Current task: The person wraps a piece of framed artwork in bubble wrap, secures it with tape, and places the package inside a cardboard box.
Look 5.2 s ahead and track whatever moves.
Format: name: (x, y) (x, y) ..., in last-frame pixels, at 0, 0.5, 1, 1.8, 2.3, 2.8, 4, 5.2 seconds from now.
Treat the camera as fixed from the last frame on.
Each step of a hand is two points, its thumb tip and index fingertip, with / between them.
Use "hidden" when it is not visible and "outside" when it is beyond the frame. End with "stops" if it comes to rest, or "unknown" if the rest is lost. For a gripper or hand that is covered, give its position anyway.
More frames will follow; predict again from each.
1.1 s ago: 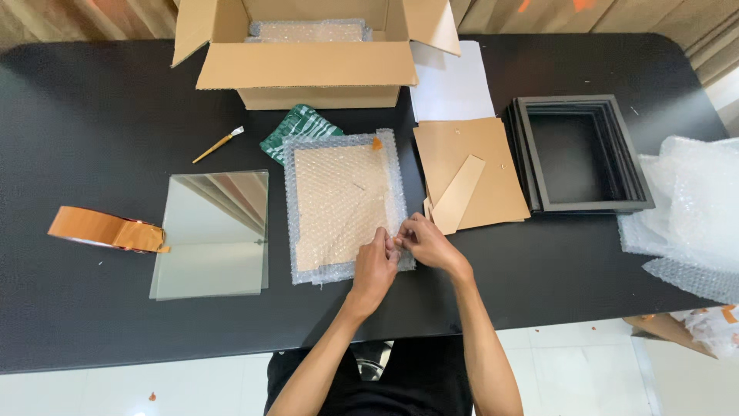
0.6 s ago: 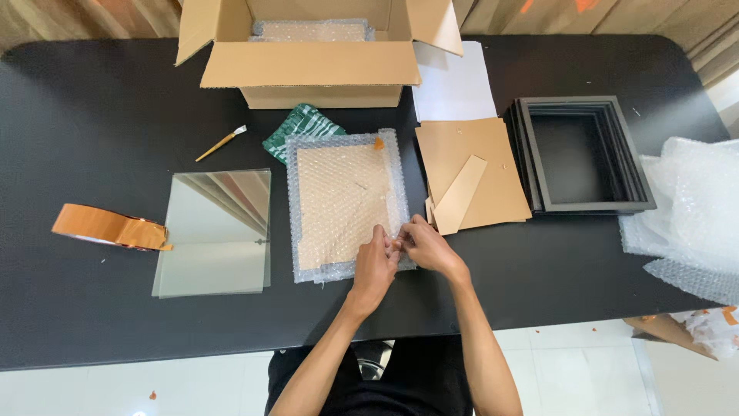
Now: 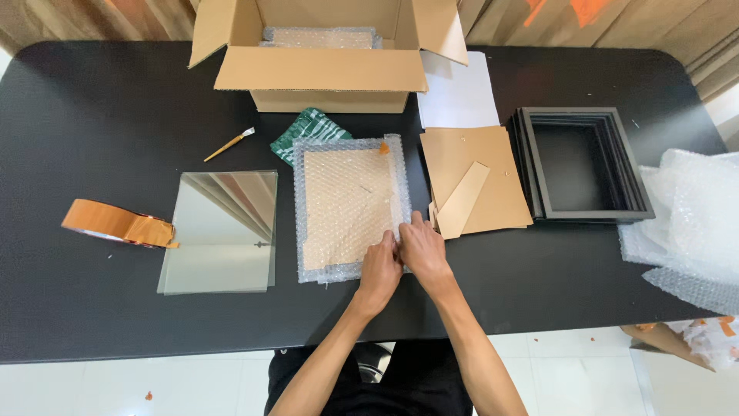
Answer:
bubble-wrapped picture frame: (351, 209) (351, 209) (350, 210) (353, 211) (348, 206) (366, 213) outside outside
left hand: (397, 252)/(394, 253) (395, 258)/(388, 259) (305, 212)/(293, 200) (306, 209)/(291, 202) (300, 205)/(297, 208) (312, 238)/(302, 241) outside/(313, 9) (316, 10)/(313, 28)
right hand: (404, 245)/(408, 242) (402, 250)/(417, 223) (385, 218)/(409, 200) (405, 204)/(410, 211) (405, 198)/(411, 210) (439, 221)/(448, 230) outside outside

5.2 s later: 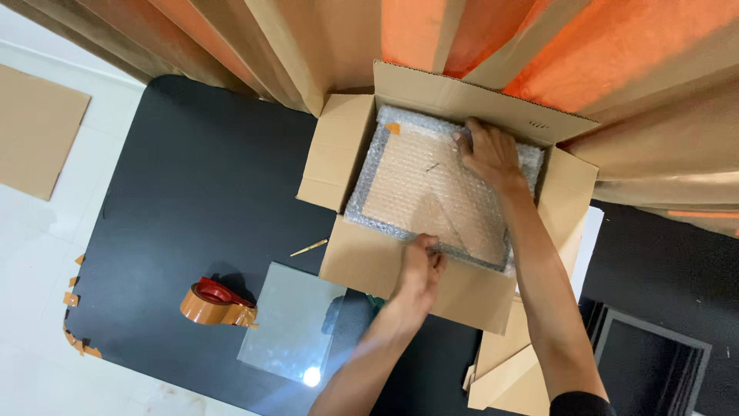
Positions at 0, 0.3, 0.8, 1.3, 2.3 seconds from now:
bubble-wrapped picture frame: (441, 191) (437, 190) (428, 187) stops
left hand: (436, 240)/(428, 232) (432, 214)/(424, 221) (433, 200)/(424, 220) (430, 197)/(415, 213) (396, 201)/(398, 184)
right hand: (462, 138)/(469, 135) (453, 142)/(461, 143) (442, 149)/(446, 148) (431, 153)/(440, 141) (439, 222)/(430, 180)

